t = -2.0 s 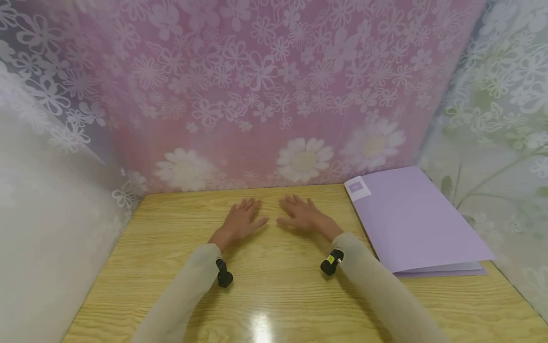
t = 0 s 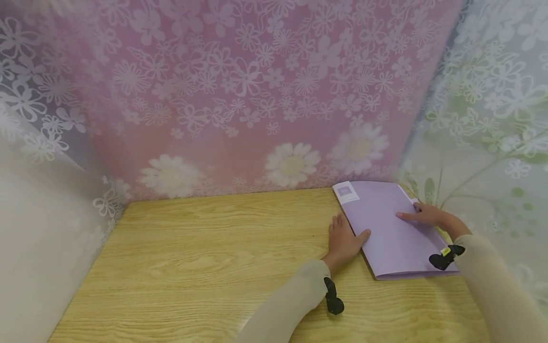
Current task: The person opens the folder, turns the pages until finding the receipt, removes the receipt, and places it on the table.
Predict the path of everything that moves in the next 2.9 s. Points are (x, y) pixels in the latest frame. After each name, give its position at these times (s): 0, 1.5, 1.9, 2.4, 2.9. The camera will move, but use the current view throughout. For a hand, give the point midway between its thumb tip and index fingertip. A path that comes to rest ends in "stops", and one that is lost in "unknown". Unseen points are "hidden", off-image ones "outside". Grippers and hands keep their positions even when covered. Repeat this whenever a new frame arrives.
purple folder: (391, 228) (307, 222) (282, 227) (272, 232) (271, 235)
left hand: (359, 220) (276, 213) (249, 219) (241, 224) (248, 229)
right hand: (412, 209) (338, 205) (315, 210) (308, 217) (309, 224)

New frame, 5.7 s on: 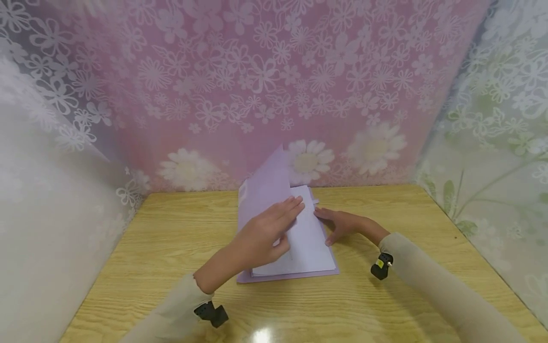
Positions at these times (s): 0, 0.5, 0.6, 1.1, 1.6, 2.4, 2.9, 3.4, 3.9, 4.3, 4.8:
purple folder: (267, 214) (243, 231) stops
left hand: (299, 219) (238, 205) (222, 205) (166, 230) (168, 247) (173, 251) (177, 242) (202, 219) (247, 219) (265, 231) (266, 235)

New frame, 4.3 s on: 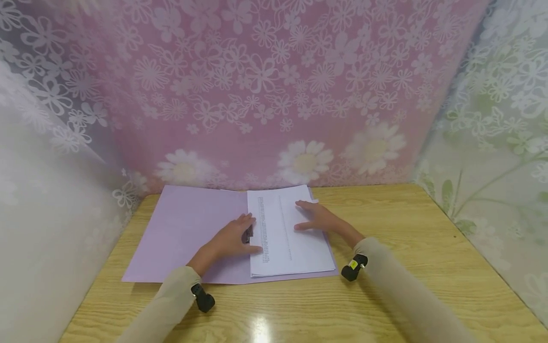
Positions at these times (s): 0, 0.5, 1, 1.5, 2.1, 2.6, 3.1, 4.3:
right hand: (301, 214) (302, 210) (306, 203) (307, 200) (307, 201) (308, 201) (309, 194) (306, 210)

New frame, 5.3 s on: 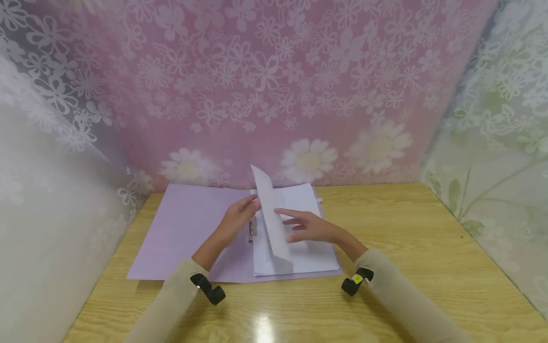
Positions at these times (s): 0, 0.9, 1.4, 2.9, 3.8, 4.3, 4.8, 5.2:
white printed page: (271, 219) (251, 225) (239, 232) (234, 236) stops
white printed page: (301, 244) (301, 244) (301, 244) (301, 244) (291, 231) (290, 230) stops
left hand: (264, 199) (244, 214) (228, 230) (232, 241) unknown
right hand: (286, 224) (275, 229) (274, 225) (315, 189) (314, 191) (313, 189) (314, 190) (317, 197)

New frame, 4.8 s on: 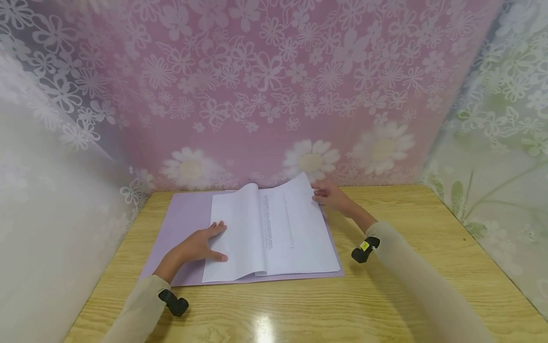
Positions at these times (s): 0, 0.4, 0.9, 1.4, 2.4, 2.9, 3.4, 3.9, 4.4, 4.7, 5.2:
white printed page: (293, 228) (293, 227) (292, 227) (287, 228) (281, 223) (272, 216) (261, 219) (250, 225) (240, 230) (237, 233) (235, 234)
right hand: (316, 190) (319, 198) (317, 210) (308, 213) (294, 219) (287, 222) (283, 220) (286, 211) (299, 198) (304, 196) (312, 193)

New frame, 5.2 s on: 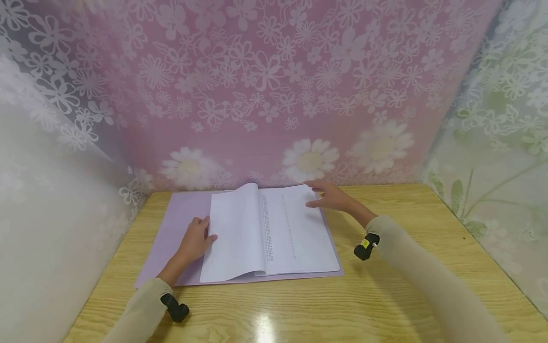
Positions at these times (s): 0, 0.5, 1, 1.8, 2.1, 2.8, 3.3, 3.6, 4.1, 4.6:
white printed page: (292, 230) (292, 230) (292, 230) (292, 229) (292, 229) (292, 227) (291, 226) (289, 225) (287, 224) (280, 226)
right hand: (311, 193) (318, 191) (316, 191) (315, 191) (313, 191) (318, 198) (320, 203) (318, 205) (312, 206) (301, 211)

